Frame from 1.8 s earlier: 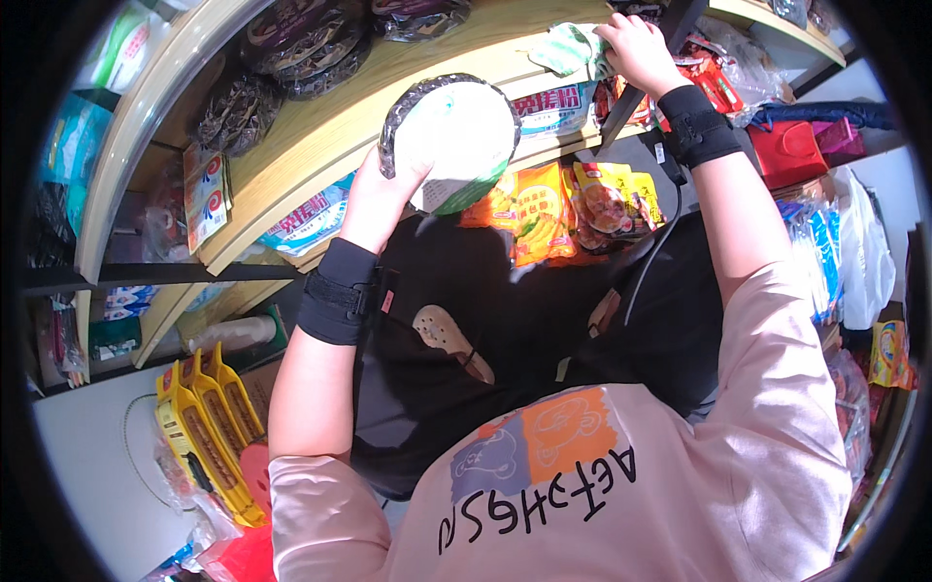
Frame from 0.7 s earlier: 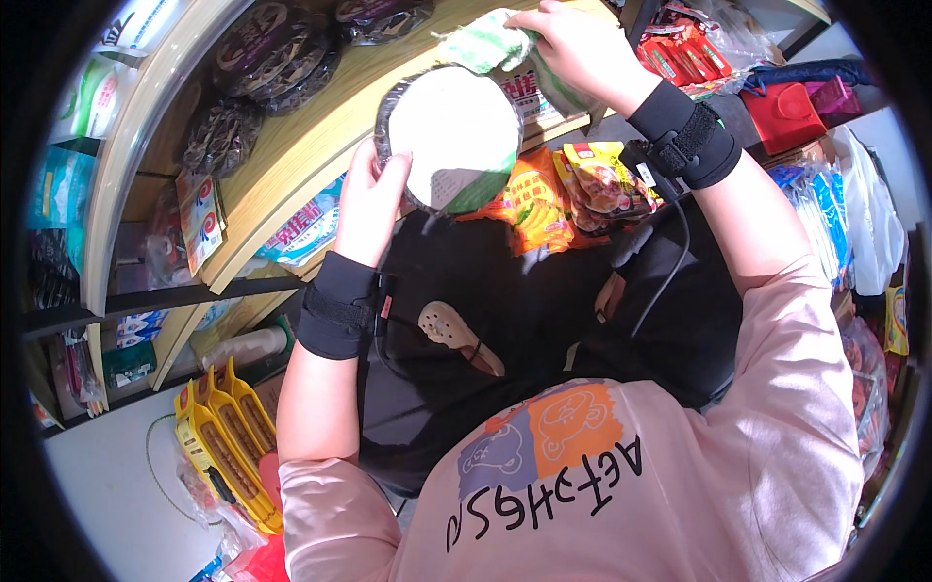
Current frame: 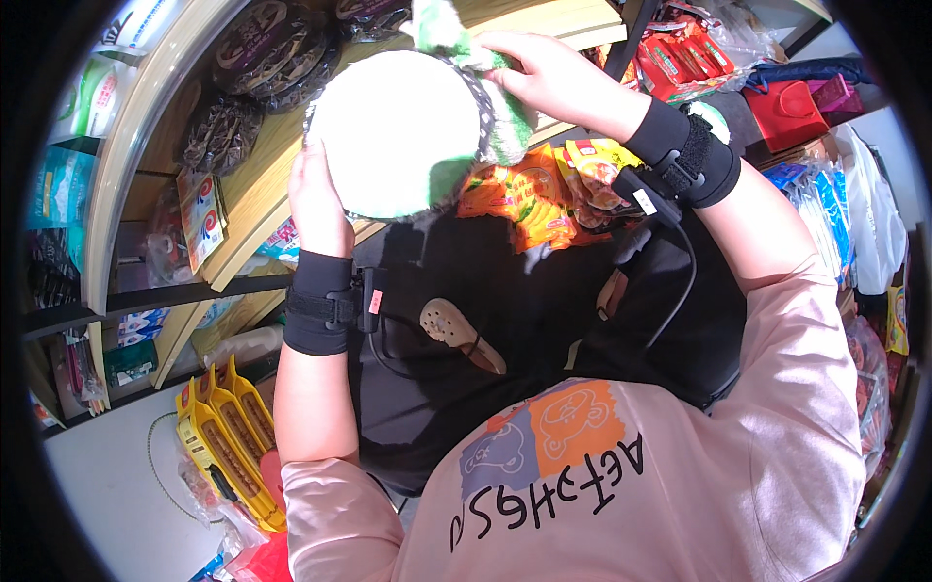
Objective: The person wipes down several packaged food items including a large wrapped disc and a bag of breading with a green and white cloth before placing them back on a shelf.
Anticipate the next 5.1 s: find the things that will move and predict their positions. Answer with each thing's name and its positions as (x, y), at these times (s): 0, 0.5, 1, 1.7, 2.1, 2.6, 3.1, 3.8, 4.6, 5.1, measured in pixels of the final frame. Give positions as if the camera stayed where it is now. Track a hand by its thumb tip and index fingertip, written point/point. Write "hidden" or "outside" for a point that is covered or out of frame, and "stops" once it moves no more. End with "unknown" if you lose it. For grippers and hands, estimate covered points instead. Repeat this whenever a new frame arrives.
round wrapped seaweed disc with purple label: (398, 135) (350, 96) (394, 123) (393, 129) (434, 128) (448, 146) (469, 168) (412, 90) (423, 150) (432, 143)
green and white striped cloth: (478, 65) (465, 102) (412, 55) (403, 68) (431, 42) (468, 76) (418, 116) (497, 171) (441, 101) (438, 46)
left hand: (315, 132)/(334, 119) (305, 139)/(334, 130) (374, 147)/(400, 137) (361, 155)/(390, 143) (383, 154)/(400, 146) (395, 153)/(406, 143) (416, 157)/(427, 152) (372, 134)/(352, 117) (358, 132)/(414, 118) (367, 138)/(393, 124)
right hand: (489, 68)/(468, 46) (476, 81)/(461, 68) (466, 93)/(440, 56) (475, 79)/(438, 47) (490, 53)/(453, 24) (523, 69)/(496, 59) (477, 116)/(450, 100) (485, 84)/(479, 94) (469, 122)/(443, 94) (485, 90)/(463, 53)

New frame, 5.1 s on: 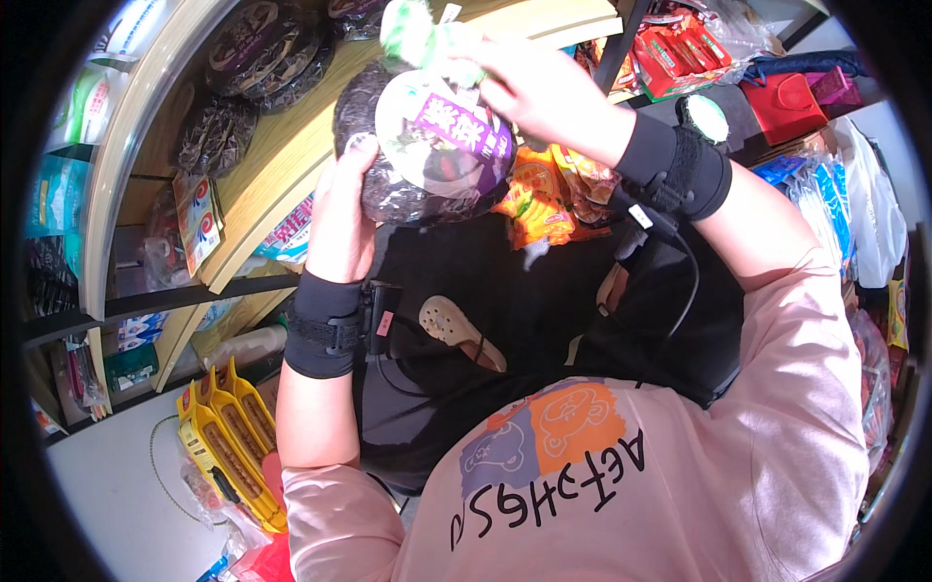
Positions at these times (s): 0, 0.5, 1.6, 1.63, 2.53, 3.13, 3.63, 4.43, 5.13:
round wrapped seaweed disc with purple label: (425, 141) (393, 120) (343, 102) (352, 92) (346, 16) (330, 19) hidden hidden hidden
green and white striped cloth: (430, 44) (489, 80) (579, 37) (591, 37) (565, 156) stops
orange bag of breading: (539, 204) (539, 204) (539, 204) (539, 204) (539, 204) (539, 204) (539, 204) (527, 199) (505, 189)
left hand: (360, 138)/(386, 123) (296, 142)/(333, 122) (293, 114)/(317, 105) (291, 114)/(316, 106) (355, 95)/(352, 75) (305, 97)/(319, 80) (333, 113)/(344, 102) (365, 120)/(378, 111) (413, 142)/(436, 159)
right hand: (478, 86)/(454, 49) (477, 50)/(462, 37) (581, 7)/outside (584, 6)/outside outside outside (531, 192)/(541, 183) (534, 220)/(539, 229) (540, 122)/(513, 121)

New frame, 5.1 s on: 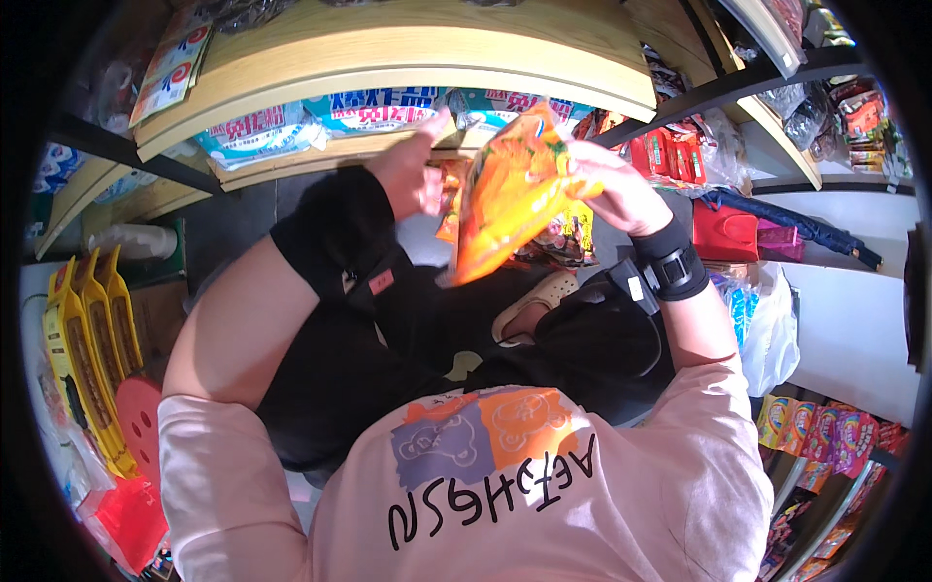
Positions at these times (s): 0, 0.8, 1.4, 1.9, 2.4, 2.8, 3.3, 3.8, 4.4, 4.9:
green and white striped cloth: (535, 187) (535, 187) (529, 192) (531, 163) (593, 60) (525, 120) (506, 140) (539, 107) (580, 120) (557, 108)
orange bag of breading: (513, 192) (459, 95) (433, 106) (434, 96) (489, 138) (456, 169) (475, 193) stops
left hand: (456, 105)/(446, 130) (384, 64)/(423, 54) (383, 69)/(406, 70) (412, 65)/(429, 60) (477, 83)/(488, 69) (453, 133)/(467, 117) (467, 149)/(481, 123) (477, 156)/(481, 128) (472, 141)/(482, 120) (460, 133)/(471, 105)
right hand: (584, 158)/(557, 143) (546, 165)/(543, 162) (531, 194)/(542, 185) (552, 146)/(542, 150) (563, 120)/(556, 61) (525, 169)/(520, 134) (519, 131)/(533, 66) (524, 139)/(534, 98) (594, 87)/(578, 53) (560, 104)/(552, 60)

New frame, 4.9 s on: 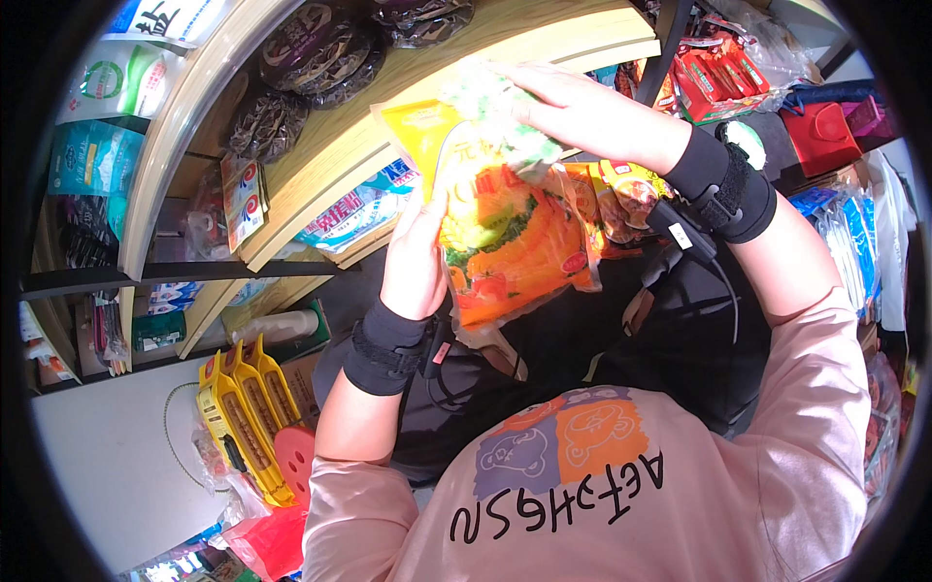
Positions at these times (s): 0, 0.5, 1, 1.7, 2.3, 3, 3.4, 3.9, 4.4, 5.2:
green and white striped cloth: (507, 113) (505, 122) (524, 104) (446, 246) (456, 251) (558, 174) (508, 165) (421, 190) (488, 76) (458, 112)
orange bag of breading: (495, 215) (493, 208) (505, 214) (396, 169) (418, 163) (422, 156) (441, 155) (457, 198) (466, 196) (454, 192)
left hand: (440, 182)/(452, 149) (454, 186)/(462, 157) (452, 177)/(465, 149) (345, 166)/(355, 140) (378, 159)/(387, 130) (350, 158)/(356, 126) (413, 172)/(435, 158) (402, 181)/(447, 140) (433, 164)/(497, 154) (404, 187)/(463, 162)
right hand: (516, 106)/(493, 69) (515, 122)/(496, 82) (535, 103)/(515, 75) (508, 246)/(484, 223) (507, 255)/(494, 232) (530, 139)/(503, 132) (498, 163)/(473, 135) (505, 233)/(473, 232) (543, 97)/(504, 63) (532, 152)/(484, 131)

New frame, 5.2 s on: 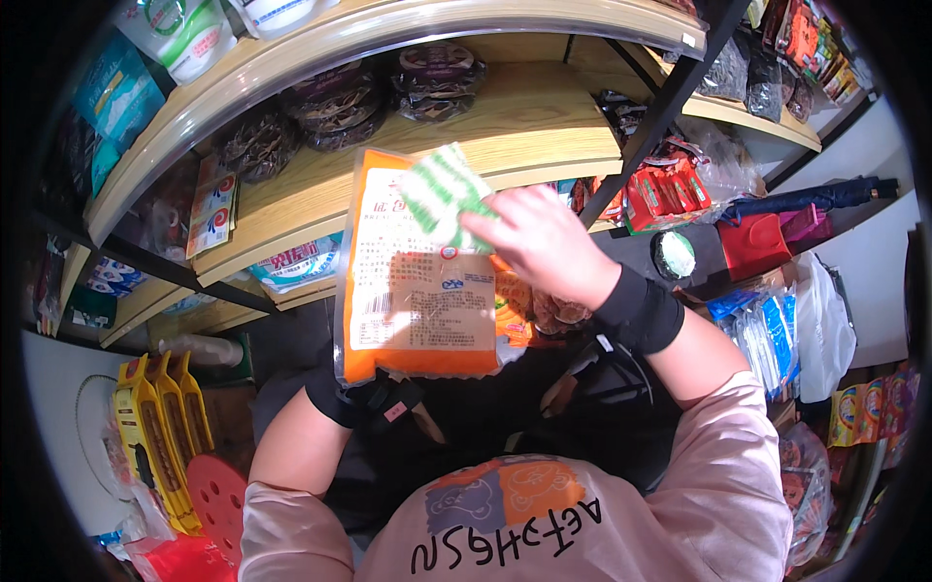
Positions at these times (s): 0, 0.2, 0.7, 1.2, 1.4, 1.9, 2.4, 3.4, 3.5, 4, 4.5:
round wrapped seaweed disc with purple label: (438, 67) (438, 67) (438, 67) (438, 67) (438, 67) (438, 67) (438, 67) (430, 78) (426, 75) (337, 70) (243, 116)
green and white striped cloth: (446, 196) (479, 189) (553, 271) hidden hidden hidden (531, 310) stops
orange bag of breading: (421, 266) (415, 269) (414, 266) (385, 268) (364, 247) (444, 228) (539, 138) (447, 199) stops
left hand: (376, 251)/(432, 240) (393, 253)/(447, 248) (412, 258)/(466, 256) (370, 252)/(424, 235) (359, 225)/(418, 211) (456, 207)/(446, 186) (541, 188)/(537, 167) (385, 115)/(399, 112) (380, 115)/(394, 112) (327, 100)/(302, 104) (234, 118)/(208, 126)
right hand: (499, 245)/(467, 221) (527, 210)/(506, 183) (551, 282)/(553, 264) (488, 296)/(491, 289) (450, 246)/(452, 250) (481, 261)/(475, 239) (595, 135)/(582, 135) (472, 50)/(474, 67) (478, 49)/(477, 61) (391, 12)/(386, 14) (232, 100)/(252, 73)

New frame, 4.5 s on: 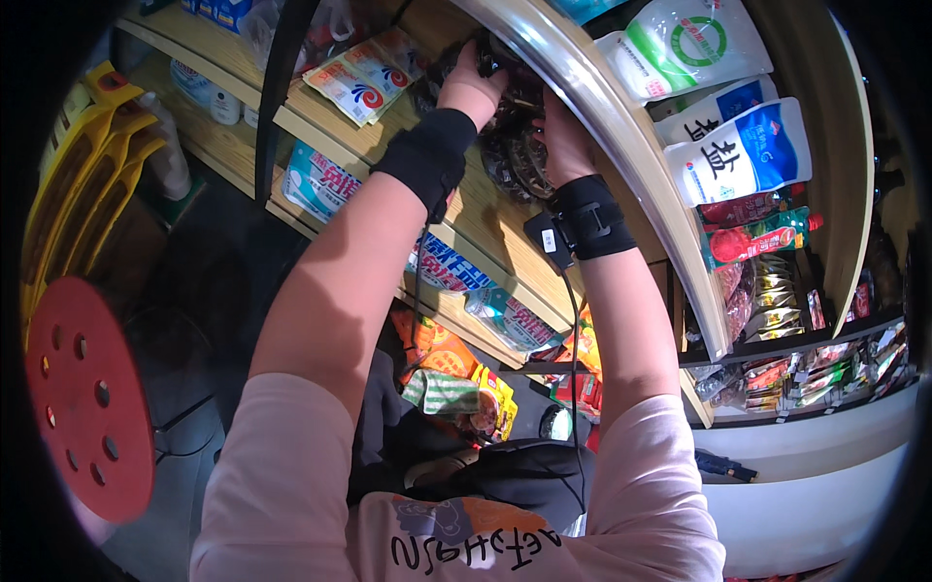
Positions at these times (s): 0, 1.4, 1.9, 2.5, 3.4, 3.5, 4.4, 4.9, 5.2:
round wrapped seaweed disc with purple label: (507, 80) (495, 61) (495, 61) (495, 61) (439, 46) (436, 45) (447, 31) (476, 33) (513, 49)
dark wrapped seaweed disc: hidden (575, 217) (608, 186) (563, 128) stops
left hand: (497, 67)/(472, 33) (531, 204)/(530, 204) (549, 191)/(551, 157) (554, 188)/(550, 148) (408, 44)/(412, 55) (405, 44)/(411, 53) (422, 23)/(406, 23) (448, 32)/(443, 14) (486, 53)/(476, 26)
right hand: (544, 78)/(556, 76) (567, 231)/(596, 222) (631, 195)/(644, 192) (561, 144)/(582, 111) (562, 153)/(588, 121) (561, 152)/(587, 119) (582, 170)/(600, 142) (563, 174)/(583, 135) (571, 178)/(590, 139)

